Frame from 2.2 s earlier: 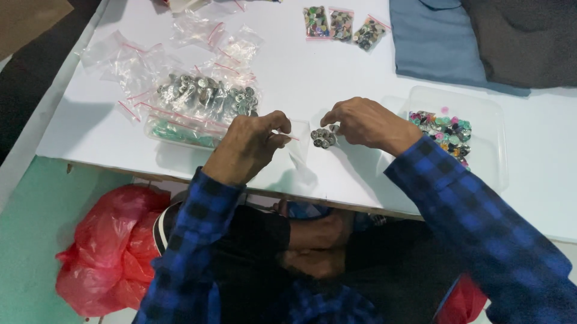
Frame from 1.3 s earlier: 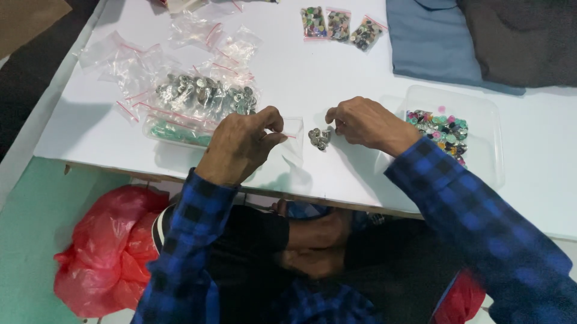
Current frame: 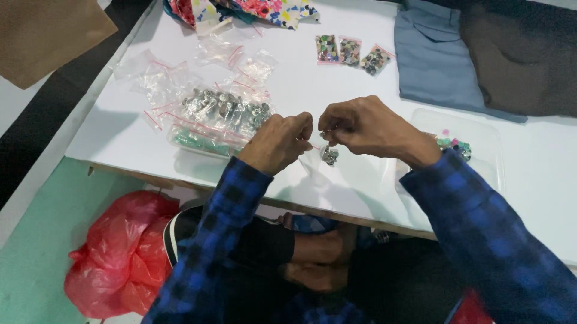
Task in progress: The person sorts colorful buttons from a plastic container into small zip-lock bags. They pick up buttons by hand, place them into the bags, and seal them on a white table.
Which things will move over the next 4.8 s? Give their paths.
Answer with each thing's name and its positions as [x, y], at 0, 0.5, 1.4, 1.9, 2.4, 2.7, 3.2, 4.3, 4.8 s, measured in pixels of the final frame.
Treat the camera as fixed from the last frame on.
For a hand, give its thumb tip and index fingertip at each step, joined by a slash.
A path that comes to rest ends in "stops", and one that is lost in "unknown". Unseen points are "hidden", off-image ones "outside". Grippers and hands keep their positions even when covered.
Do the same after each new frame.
small clear zip-lock bag: [311, 161] [299, 157] [307, 157] [299, 155] [300, 158] [300, 157] [304, 160] [291, 155] [297, 155]
bunch of silver metal buttons: [330, 156] [330, 156] [330, 156] [330, 156] [322, 156] [322, 154] [320, 150] [323, 147] [305, 135]
left hand: [306, 147]/[306, 137] [294, 144]/[295, 134] [302, 144]/[304, 134] [293, 143]/[293, 135] [295, 144]/[296, 136] [294, 145]/[294, 135] [300, 147]/[300, 139] [285, 141]/[284, 133] [291, 142]/[290, 131]
right hand: [332, 134]/[320, 135] [344, 148]/[338, 146] [333, 132]/[332, 128] [336, 147]/[328, 142] [327, 163]/[321, 160] [324, 163]/[319, 162] [323, 134]/[312, 134] [325, 146]/[320, 146] [309, 131]/[301, 126]

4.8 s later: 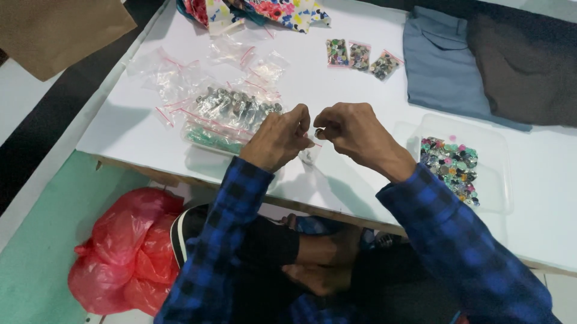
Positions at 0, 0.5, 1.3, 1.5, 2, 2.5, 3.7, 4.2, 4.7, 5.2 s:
small clear zip-lock bag: [310, 154] [306, 153] [299, 151] [304, 154] [343, 135] [338, 142] [351, 114] [350, 120] [331, 131] [231, 100]
bunch of silver metal buttons: [319, 134] [320, 123] [315, 123] [308, 133] [323, 143] [334, 151] [359, 114] [354, 120] [336, 130] [233, 97]
left hand: [305, 141]/[304, 130] [302, 142]/[301, 128] [297, 140]/[297, 127] [301, 142]/[299, 125] [349, 136]/[333, 112] [338, 116]/[330, 113] [326, 113]/[325, 115] [330, 121]/[330, 120] [319, 146]/[317, 145] [221, 121]/[198, 112]
right hand: [324, 131]/[316, 126] [322, 122]/[314, 118] [317, 125]/[315, 118] [312, 131]/[304, 125] [345, 135]/[356, 107] [336, 146]/[348, 119] [364, 122]/[372, 107] [362, 126]/[371, 115] [349, 131]/[354, 123] [244, 87]/[237, 78]

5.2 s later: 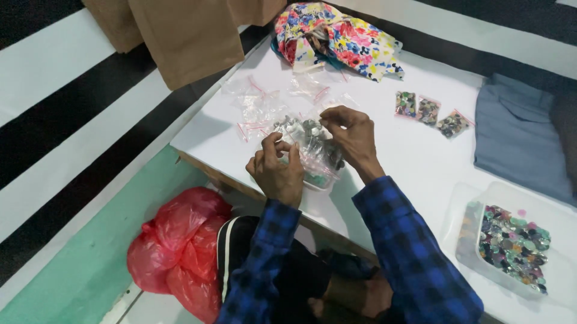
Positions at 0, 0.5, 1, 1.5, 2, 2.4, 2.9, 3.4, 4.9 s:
small clear zip-lock bag: [312, 131] [302, 133] [303, 133] [336, 137] hidden hidden hidden hidden hidden
left hand: [297, 146]/[282, 136] [309, 152]/[298, 146] [314, 155]/[299, 145] [355, 169]/[353, 163] [497, 241]/[517, 237] [493, 225]/[491, 228] [501, 233]/[505, 228] [485, 225]/[522, 217] [486, 202]/[512, 206]
right hand: [323, 122]/[320, 113] [313, 132]/[309, 121] [314, 132]/[308, 120] [365, 152]/[362, 148] [539, 235]/[525, 222] [525, 243]/[522, 232] [552, 228]/[549, 208] [537, 232]/[533, 218] [544, 223]/[529, 216]

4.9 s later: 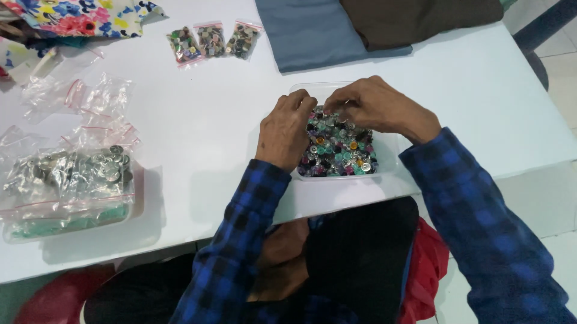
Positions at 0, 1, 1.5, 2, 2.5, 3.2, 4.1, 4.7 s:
round black button: hidden hidden hidden hidden hidden hidden [261, 132] [235, 150]
small silver button: hidden [326, 119] hidden hidden hidden hidden [257, 134] [228, 152]
left hand: [293, 119]/[313, 110] [330, 131]/[322, 114] [317, 125]/[324, 117] [317, 119]/[324, 116] [319, 114]/[322, 112] [315, 120]/[322, 116] [250, 139]/[247, 138] [225, 158]/[222, 155]
right hand: [338, 113]/[327, 113] [329, 115]/[321, 107] [355, 108]/[348, 105] [357, 107]/[348, 105] [347, 117]/[338, 115] [337, 116]/[330, 108] [253, 135]/[249, 132] [233, 157]/[228, 152]

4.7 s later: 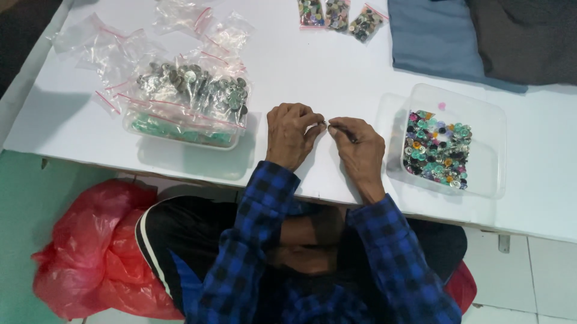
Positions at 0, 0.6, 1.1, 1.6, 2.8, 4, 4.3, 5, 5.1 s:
round black button: [327, 124] [332, 124] [340, 126] stops
small silver button: hidden hidden hidden hidden hidden [472, 119] [451, 123] [449, 122] [456, 118]
left hand: [321, 128]/[321, 124] [323, 128]/[326, 123] [320, 127]/[327, 110] [433, 134]/[436, 130] [437, 124]/[447, 122] [435, 123]/[451, 110] [452, 132]/[453, 121] [452, 123]/[463, 118] [461, 117]/[471, 115]
right hand: [333, 129]/[332, 122] [334, 130]/[338, 111] [342, 133]/[347, 109] [466, 137]/[468, 129] [468, 137]/[453, 131] [485, 125]/[473, 117] [467, 129]/[456, 130] [482, 125]/[465, 123] [482, 118]/[463, 118]

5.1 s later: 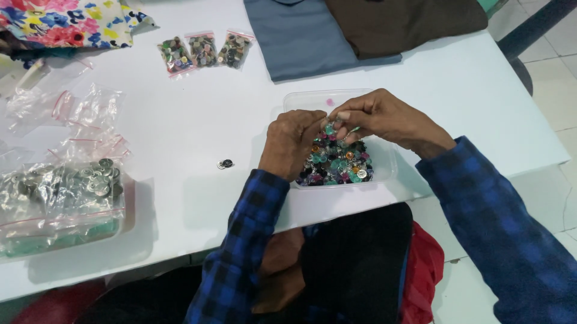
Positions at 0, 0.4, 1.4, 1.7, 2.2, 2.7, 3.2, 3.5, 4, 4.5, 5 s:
small silver button: [325, 120] [330, 120] [218, 172] [216, 172] [229, 160] stops
left hand: [324, 120]/[331, 116] [326, 120]/[334, 114] [211, 178]/[206, 176] [211, 184]/[207, 175] [221, 171]/[220, 162] [222, 172]/[219, 163] [222, 172]/[205, 156] [302, 160]/[303, 149] [307, 154]/[318, 147] [322, 144]/[325, 134] [317, 136]/[324, 133]
right hand: [338, 117]/[327, 120] [338, 122]/[330, 116] [232, 196]/[226, 197] [225, 184]/[226, 177] [230, 170]/[230, 157] [230, 171]/[230, 153] [239, 200]/[230, 181] [341, 153]/[327, 149] [349, 145]/[339, 145] [341, 135]/[331, 133] [336, 136]/[326, 134]

